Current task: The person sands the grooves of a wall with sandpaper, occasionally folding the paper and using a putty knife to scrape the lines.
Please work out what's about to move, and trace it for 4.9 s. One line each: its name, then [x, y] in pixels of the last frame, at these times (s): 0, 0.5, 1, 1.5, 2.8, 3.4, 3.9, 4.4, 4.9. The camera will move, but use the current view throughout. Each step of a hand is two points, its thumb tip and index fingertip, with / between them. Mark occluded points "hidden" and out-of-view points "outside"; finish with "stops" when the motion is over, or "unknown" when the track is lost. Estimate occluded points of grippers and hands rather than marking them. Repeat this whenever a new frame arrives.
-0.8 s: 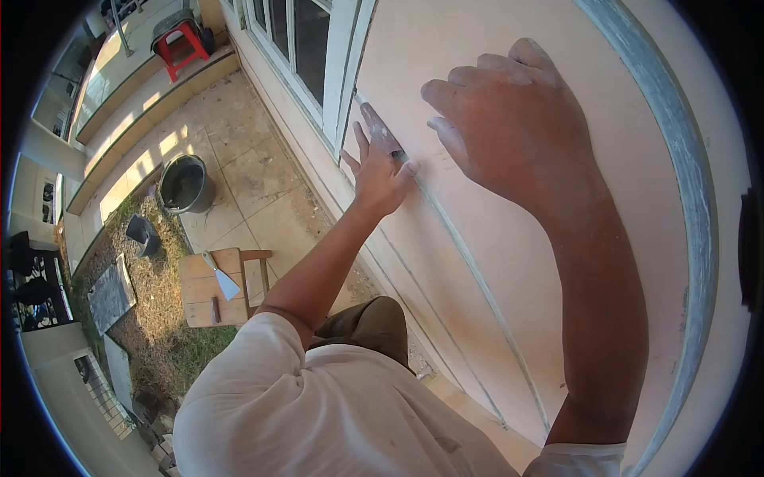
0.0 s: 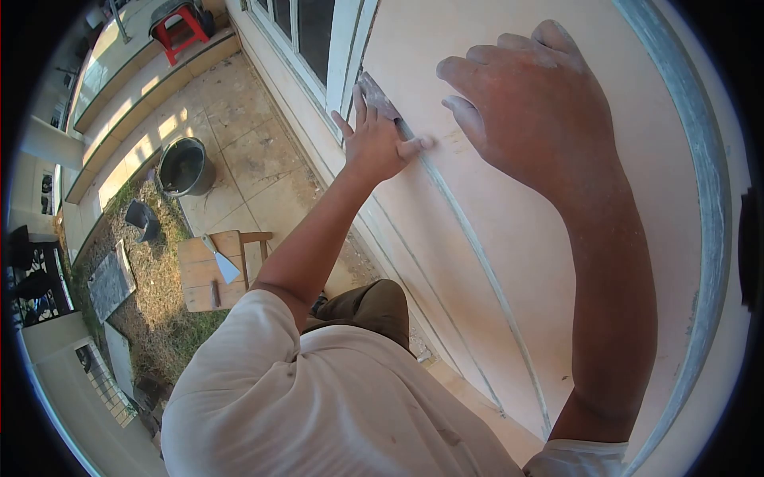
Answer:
folded brown sandpaper: [380, 99] [372, 95] [376, 93] [374, 92] [400, 126] [419, 167] [409, 163] [379, 157] [370, 105]
left hand: [432, 144]/[390, 93] [425, 162]/[386, 89] [424, 152]/[380, 80] [415, 156]/[377, 78] [440, 198]/[406, 113] [423, 201]/[421, 164] [400, 169]/[399, 164] [369, 163]/[374, 154] [382, 118]/[374, 112]
right hand: [466, 94]/[468, 78] [480, 93]/[484, 107] [482, 87]/[485, 105] [481, 84]/[485, 102] [459, 120]/[489, 108] [448, 100]/[484, 86] [493, 115]/[508, 122] [462, 89]/[483, 89] [475, 101]/[490, 103]

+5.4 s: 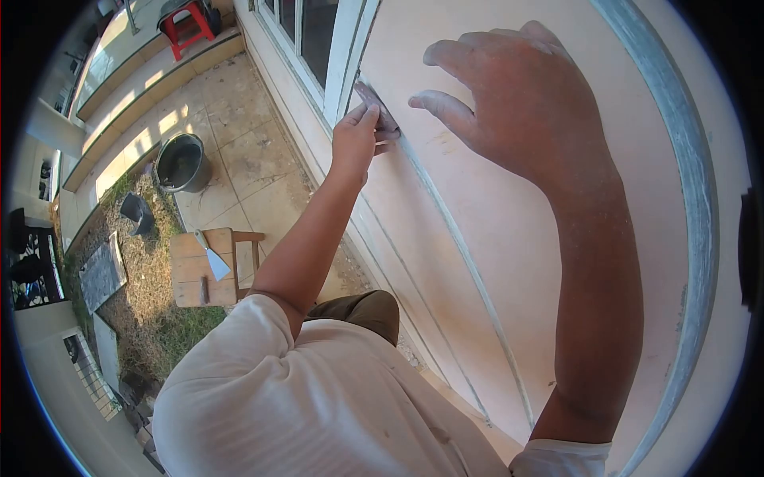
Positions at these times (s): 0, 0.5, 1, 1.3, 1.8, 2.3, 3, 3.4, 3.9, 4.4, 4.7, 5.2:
folded brown sandpaper: [377, 107] [367, 89] [370, 93] [371, 100] [373, 97] [371, 95] [395, 128] [374, 121] [385, 113] [414, 160] [424, 171] [408, 146]
left hand: [378, 108]/[383, 105] [380, 94]/[381, 96] [381, 96]/[361, 87] [371, 90]/[371, 90] [416, 135]/[376, 87] [413, 125]/[363, 81] [435, 189]/[391, 117] [419, 169]/[371, 108] [442, 169]/[401, 104] [438, 232]/[402, 142] [449, 244]/[413, 155] [438, 216]/[399, 131]
right hand: [438, 93]/[446, 54] [444, 85]/[459, 68] [449, 92]/[451, 58] [442, 90]/[446, 57] [445, 89]/[447, 57] [444, 92]/[445, 60] [441, 95]/[444, 63] [443, 94]/[444, 64] [464, 98]/[471, 96] [442, 105]/[464, 89] [447, 104]/[467, 87] [447, 101]/[450, 67]

